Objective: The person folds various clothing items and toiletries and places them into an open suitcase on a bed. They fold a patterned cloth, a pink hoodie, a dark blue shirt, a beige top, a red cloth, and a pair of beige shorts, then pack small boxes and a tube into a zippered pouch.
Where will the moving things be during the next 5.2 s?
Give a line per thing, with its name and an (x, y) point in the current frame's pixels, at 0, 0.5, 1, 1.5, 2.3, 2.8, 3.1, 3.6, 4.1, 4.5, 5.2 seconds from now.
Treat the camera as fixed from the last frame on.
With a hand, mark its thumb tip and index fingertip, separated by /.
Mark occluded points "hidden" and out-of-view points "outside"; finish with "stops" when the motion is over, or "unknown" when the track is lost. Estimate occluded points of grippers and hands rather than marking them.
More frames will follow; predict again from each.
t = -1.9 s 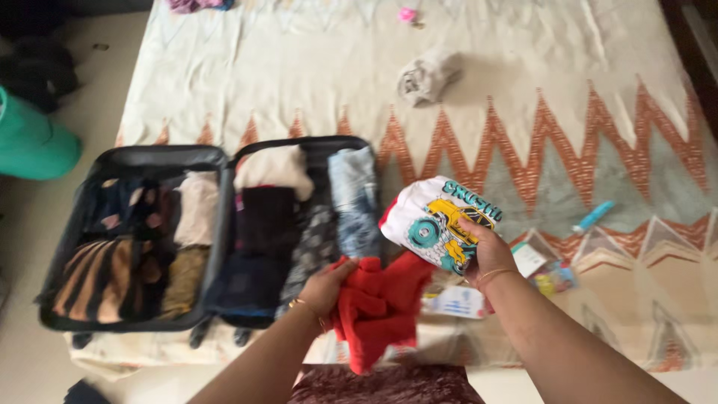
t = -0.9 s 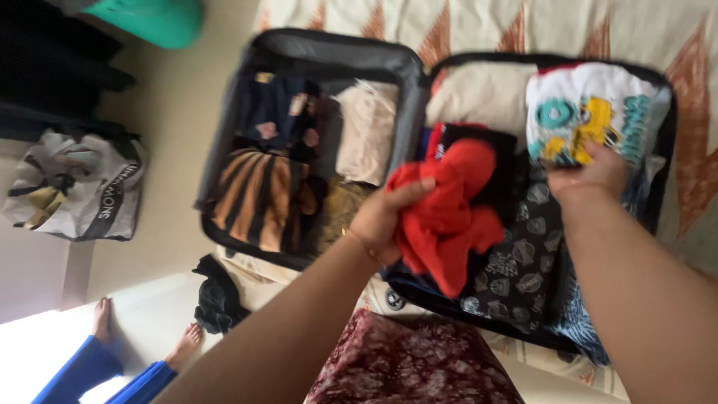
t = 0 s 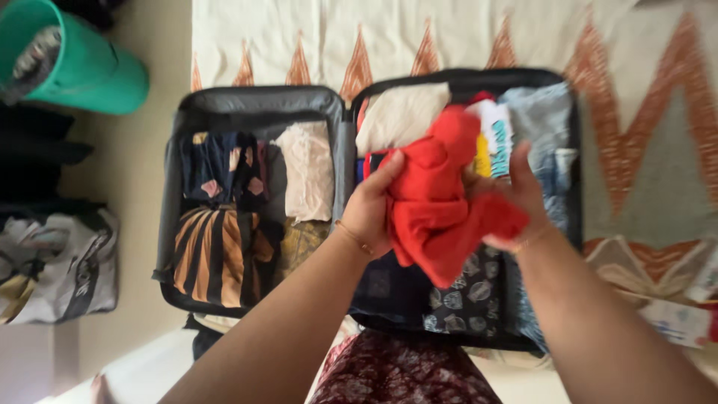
red garment: (443, 200) outside outside outside hidden hidden hidden hidden hidden hidden (562, 342)
left hand: (399, 156)/(438, 157) (440, 373)/(390, 244) unknown
right hand: (518, 151)/(443, 162) (698, 403)/(634, 262) unknown

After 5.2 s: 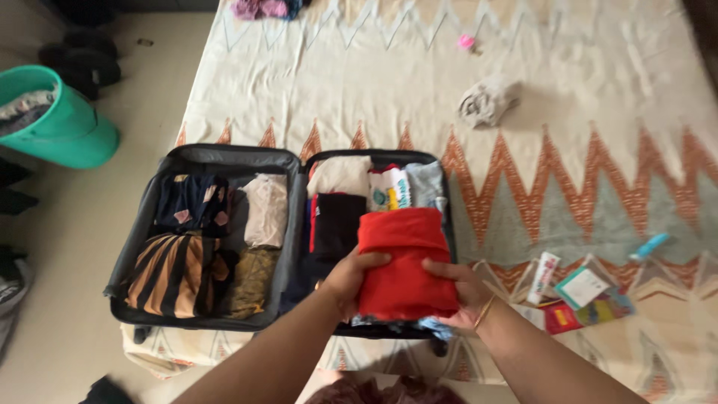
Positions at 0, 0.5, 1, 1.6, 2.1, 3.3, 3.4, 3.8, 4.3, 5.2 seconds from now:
red garment: (404, 264) (385, 209) (391, 202) stops
beige shorts: (489, 102) (489, 102) (489, 102) (489, 102) (502, 117) (624, 214) (603, 221) (717, 265) outside outside
left hand: (383, 256)/(390, 239) (350, 257)/(348, 253) (396, 242)/(393, 238) (469, 184)/(467, 181) (511, 135)/(502, 130) (496, 256)/(504, 256) (490, 167)/(501, 197) (659, 183)/(643, 180) outside/(711, 111) outside
right hand: (425, 260)/(400, 258) (398, 221)/(398, 217) (421, 227)/(424, 221) (480, 206)/(484, 198) (472, 214)/(488, 208) (650, 181)/(574, 170) (711, 195)/(609, 175) outside outside outside

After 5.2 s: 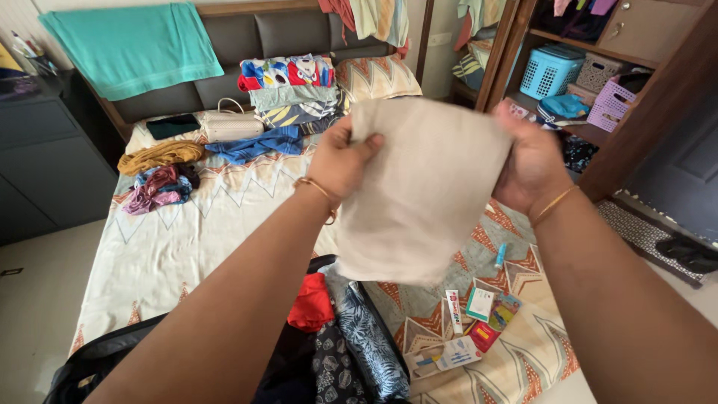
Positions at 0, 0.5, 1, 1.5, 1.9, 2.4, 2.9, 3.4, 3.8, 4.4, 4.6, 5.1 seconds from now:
beige shorts: (417, 189) (450, 169) (466, 235) (393, 294) (369, 299) (374, 309) (377, 307) (378, 312) (381, 319) (390, 341) (390, 351) (391, 319)
left hand: (383, 137)/(384, 122) (405, 154)/(413, 127) (450, 225)/(432, 198) (366, 286)/(360, 277) (340, 287)/(337, 279) (337, 295)/(335, 299) (356, 301)/(355, 306) (360, 300)/(354, 305) (363, 312)/(370, 324) (368, 361)/(376, 368) (367, 351)/(376, 366) (375, 327)/(367, 331)
right hand: (481, 129)/(459, 121) (488, 115)/(494, 104) (487, 218)/(467, 195) (413, 274)/(407, 267) (385, 260)/(386, 275) (385, 302)/(384, 303) (396, 271)/(383, 287) (387, 306)/(387, 300) (402, 327)/(397, 320) (402, 337)/(410, 343) (411, 363)/(424, 364) (416, 335)/(414, 335)

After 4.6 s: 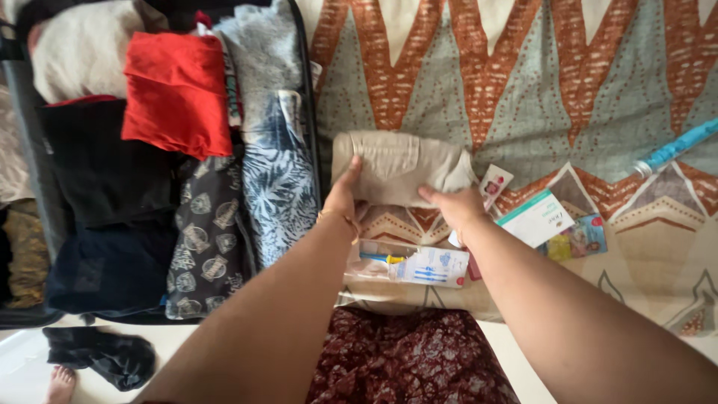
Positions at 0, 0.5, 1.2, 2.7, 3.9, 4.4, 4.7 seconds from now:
beige shorts: (402, 168) (424, 135) (155, 324) outside outside stops
left hand: (359, 155)/(371, 171) (381, 142)/(371, 129) (114, 308)/(114, 220) outside outside (344, 357)/(353, 312) (421, 259)/(421, 233)
right hand: (426, 193)/(447, 198) (456, 182)/(454, 171) (147, 350)/(180, 287) outside unknown

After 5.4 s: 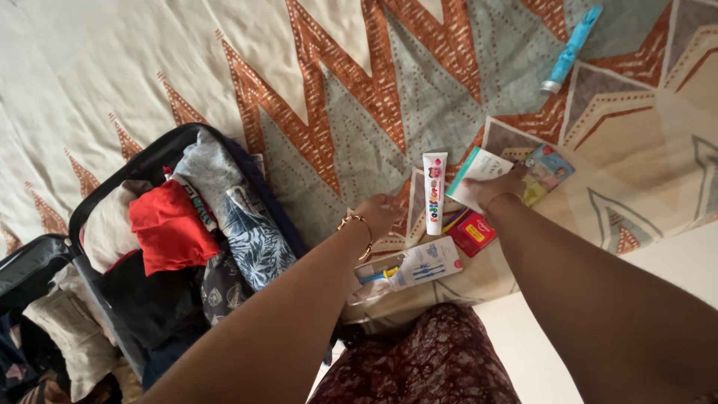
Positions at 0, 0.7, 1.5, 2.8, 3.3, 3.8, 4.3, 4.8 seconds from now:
white and teal Dove soap box: (480, 177) (395, 201) (203, 364) outside (214, 382) outside outside outside
open suitcase: (112, 303) (112, 303) (112, 303) (112, 303) (112, 303) (112, 303) (112, 303) (172, 324)
left hand: (405, 211)/(400, 207) (394, 202)/(390, 196) (192, 363)/(213, 352) outside outside/(196, 382) outside outside outside
right hand: (464, 183)/(515, 170) (416, 197)/(422, 183) (212, 375)/(226, 336) outside outside/(224, 375) outside outside outside

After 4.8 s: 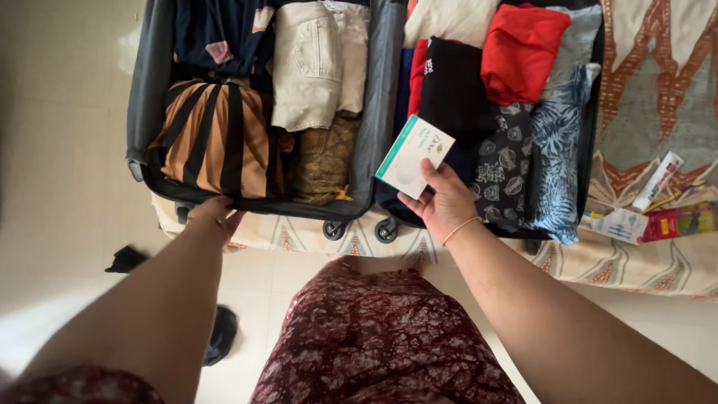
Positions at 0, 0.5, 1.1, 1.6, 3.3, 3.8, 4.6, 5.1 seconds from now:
white and teal Dove soap box: (414, 156) (395, 155) (381, 148) (452, 144) outside outside (618, 104) hidden
open suitcase: (381, 112) (361, 104) (364, 89) (381, 91) stops
pink and white zippered pouch: hidden hidden hidden hidden hidden hidden (530, 34) (529, 50)
left hand: (230, 196)/(230, 198) (236, 168)/(181, 170) (226, 148)/(176, 155) (349, 199)/(347, 213) outside outside (509, 37)/(509, 23) (534, 78)/(535, 51)
right hand: (427, 162)/(420, 156) (406, 157)/(401, 154) (392, 147)/(389, 145) (465, 149)/(459, 145) outside outside (628, 108)/(619, 109) (575, 45)/(581, 41)

